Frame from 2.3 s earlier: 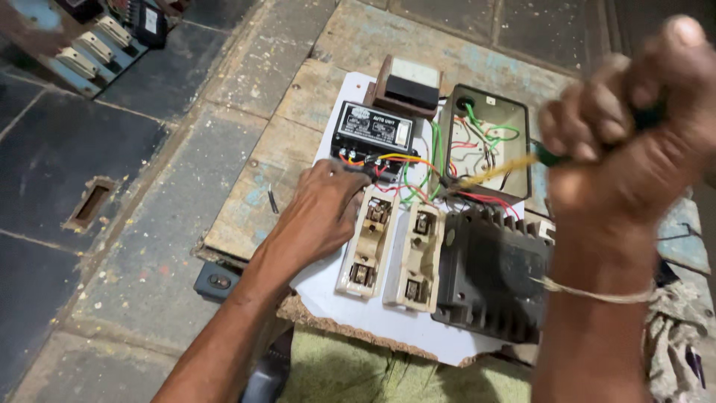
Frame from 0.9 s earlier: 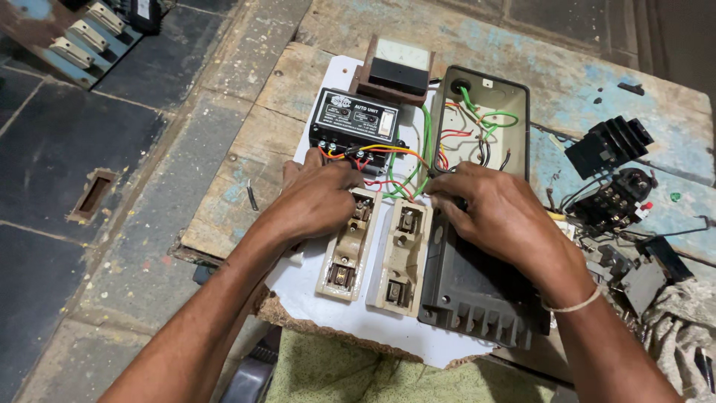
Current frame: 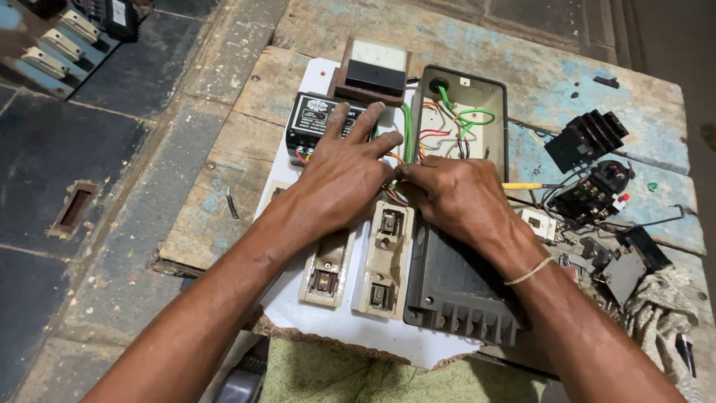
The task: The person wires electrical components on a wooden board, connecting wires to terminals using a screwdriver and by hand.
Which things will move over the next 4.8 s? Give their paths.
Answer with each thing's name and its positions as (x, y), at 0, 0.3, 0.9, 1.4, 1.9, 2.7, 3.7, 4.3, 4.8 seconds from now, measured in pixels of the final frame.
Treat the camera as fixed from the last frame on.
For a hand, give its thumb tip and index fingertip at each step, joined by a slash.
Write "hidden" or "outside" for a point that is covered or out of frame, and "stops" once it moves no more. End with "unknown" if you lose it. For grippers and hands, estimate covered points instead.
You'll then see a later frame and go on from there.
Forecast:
green-handled screwdriver with yellow shaft: (507, 186) (506, 188) (507, 191) (497, 211) (513, 196) hidden (523, 209) hidden hidden
left hand: (369, 179)/(384, 180) (365, 193)/(388, 175) (368, 175)/(377, 174) (373, 173)/(377, 176) (368, 177)/(379, 173) (381, 178)/(387, 174) (380, 180)/(395, 178) (372, 190)/(395, 181) (376, 192)/(395, 180)
right hand: (402, 187)/(401, 175) (404, 183)/(398, 169) (398, 193)/(407, 182) (398, 175)/(405, 186) (406, 179)/(412, 178) (421, 195)/(416, 184) (405, 199)/(406, 189) (421, 211)/(404, 202) (416, 215)/(403, 199)

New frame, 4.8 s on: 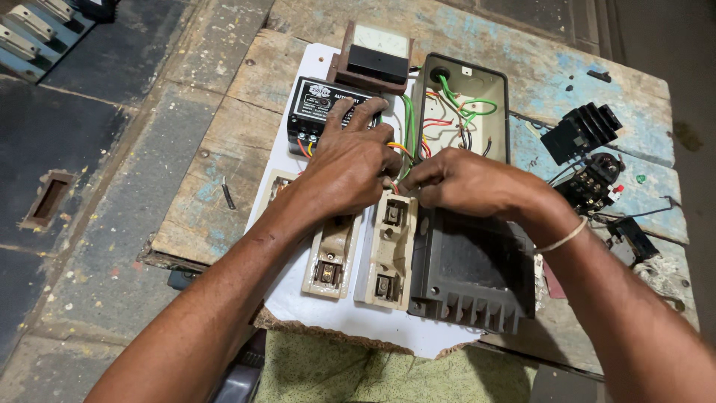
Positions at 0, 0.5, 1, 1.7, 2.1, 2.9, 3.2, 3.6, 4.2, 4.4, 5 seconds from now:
green-handled screwdriver with yellow shaft: hidden hidden hidden (555, 153) (520, 179) (479, 177) (473, 171) (463, 176) (465, 163) (462, 168) (470, 167)
right hand: (418, 206)/(404, 190) (421, 201)/(407, 198) (422, 203)/(405, 200) (604, 28)/(563, 63) (671, 103)/(610, 138) (576, 64)/(515, 126) (477, 124)/(508, 123) (480, 161)/(492, 106) (487, 161)/(511, 116) (451, 160)/(458, 122) (486, 173)/(497, 107)

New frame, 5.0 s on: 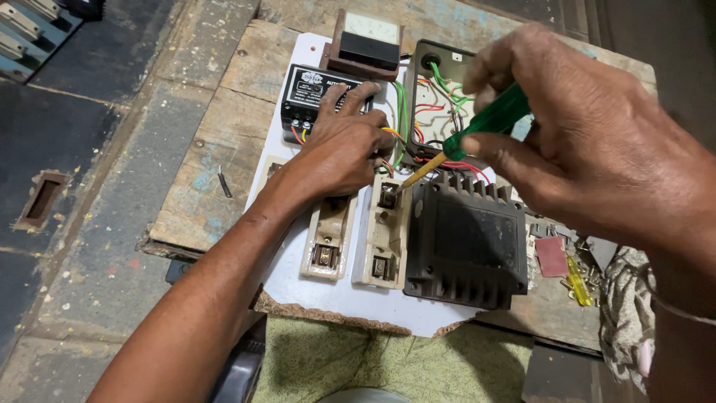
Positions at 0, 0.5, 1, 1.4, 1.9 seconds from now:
green-handled screwdriver with yellow shaft: (459, 146) (498, 154) (513, 230) (508, 236) (498, 262)
left hand: (367, 165)/(389, 152) (377, 161)/(391, 155) (379, 278)/(373, 213) (392, 274)/(367, 214) (394, 273)/(369, 215)
right hand: (474, 150)/(483, 85) (526, 126)/(562, 93) (540, 203)/(578, 190) (537, 221)/(574, 209) (521, 262)/(562, 256)

